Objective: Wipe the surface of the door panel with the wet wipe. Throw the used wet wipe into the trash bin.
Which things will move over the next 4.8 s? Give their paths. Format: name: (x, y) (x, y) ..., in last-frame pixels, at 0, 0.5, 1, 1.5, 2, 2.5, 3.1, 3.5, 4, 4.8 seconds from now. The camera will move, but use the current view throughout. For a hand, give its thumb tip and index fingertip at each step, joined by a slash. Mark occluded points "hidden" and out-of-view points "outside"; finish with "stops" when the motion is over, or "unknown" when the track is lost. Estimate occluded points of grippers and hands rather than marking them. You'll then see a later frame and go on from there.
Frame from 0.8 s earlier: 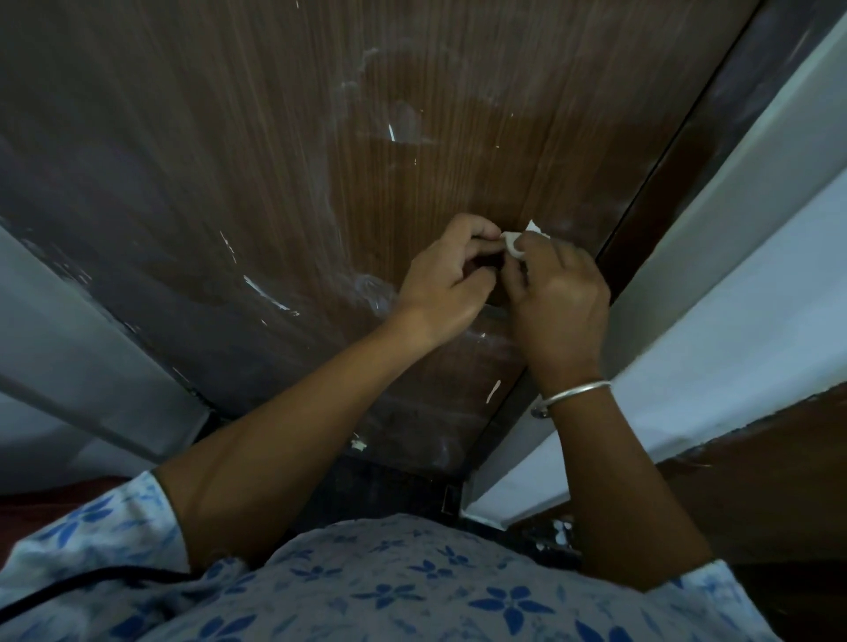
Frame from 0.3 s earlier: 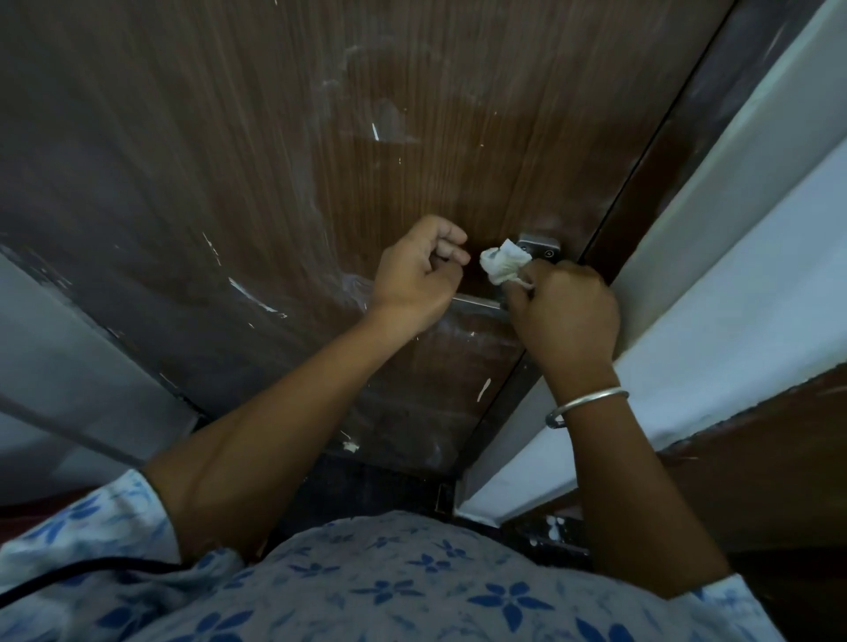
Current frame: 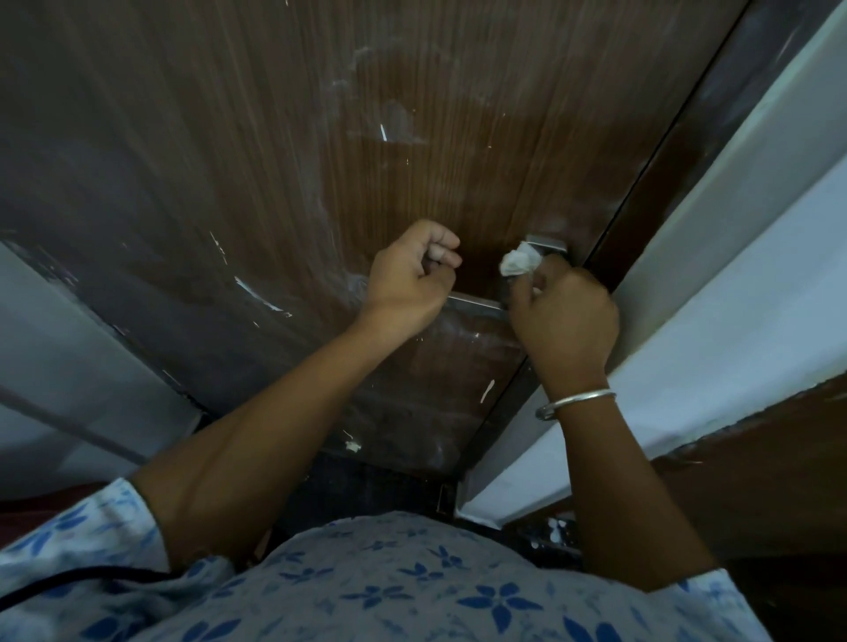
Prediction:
white wet wipe: (520, 261) (533, 290) (457, 309) (424, 284) (482, 293) (414, 106) (353, 232) (454, 47) (475, 214) (582, 362)
left hand: (445, 264)/(456, 246) (422, 271)/(437, 256) (403, 281)/(417, 267) (403, 288)/(418, 272) (396, 281)/(406, 266) (362, 234)/(368, 210) (304, 236)/(297, 195) (317, 239)/(312, 196) (423, 226)/(428, 208) (572, 371)/(573, 359)
right hand: (526, 266)/(541, 277) (537, 295)/(553, 290) (470, 313)/(465, 324) (437, 315)/(436, 309) (484, 283)/(493, 298) (439, 132)/(439, 87) (356, 253)/(344, 235) (486, 102)/(485, 20) (497, 225)/(476, 199) (579, 382)/(575, 352)

